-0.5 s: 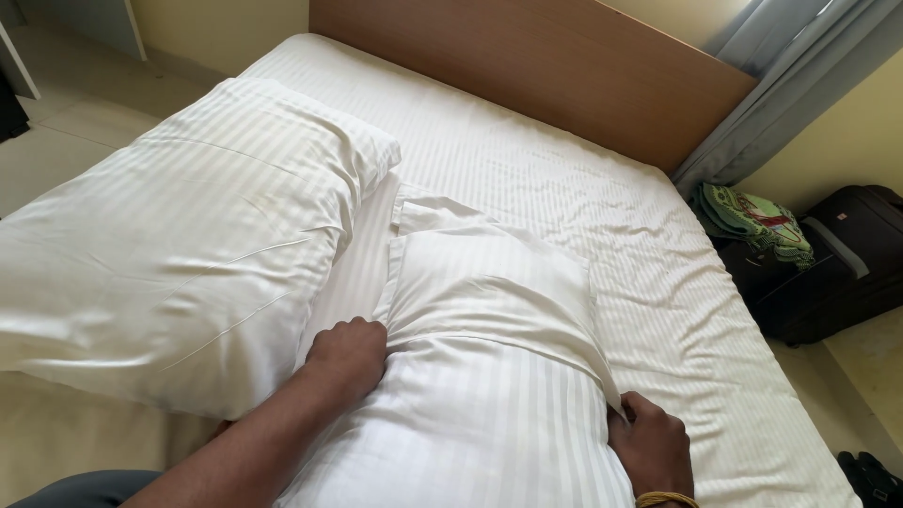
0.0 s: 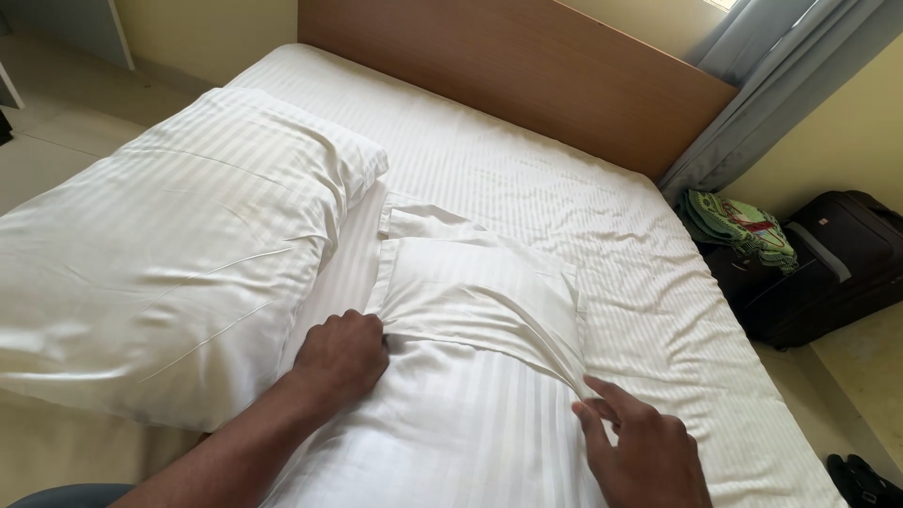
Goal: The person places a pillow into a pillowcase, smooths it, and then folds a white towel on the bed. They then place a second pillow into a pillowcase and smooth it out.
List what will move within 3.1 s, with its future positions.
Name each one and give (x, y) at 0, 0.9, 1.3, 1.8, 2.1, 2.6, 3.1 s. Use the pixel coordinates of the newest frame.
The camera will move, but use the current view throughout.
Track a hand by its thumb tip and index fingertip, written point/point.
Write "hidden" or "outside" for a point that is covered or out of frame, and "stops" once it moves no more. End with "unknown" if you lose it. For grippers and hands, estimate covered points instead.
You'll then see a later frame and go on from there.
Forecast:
white striped pillowcase: (480, 292) (476, 293) (478, 287) (498, 288) (504, 294) (511, 293) (503, 291)
white striped pillow: (454, 428) (441, 441) (429, 437) (459, 437) (499, 442) (497, 432) (468, 438)
left hand: (377, 345)/(364, 357) (418, 368)/(390, 386) (387, 368)/(364, 360) (582, 366)/(577, 362) (622, 365)/(608, 361) (613, 389)/(595, 384) (599, 403)/(589, 398)
right hand: (568, 414)/(579, 393) (380, 411)/(424, 358) (464, 417)/(460, 369) (550, 427)/(581, 411) (571, 403)/(578, 381) (552, 411)/(563, 378) (552, 408)/(553, 389)

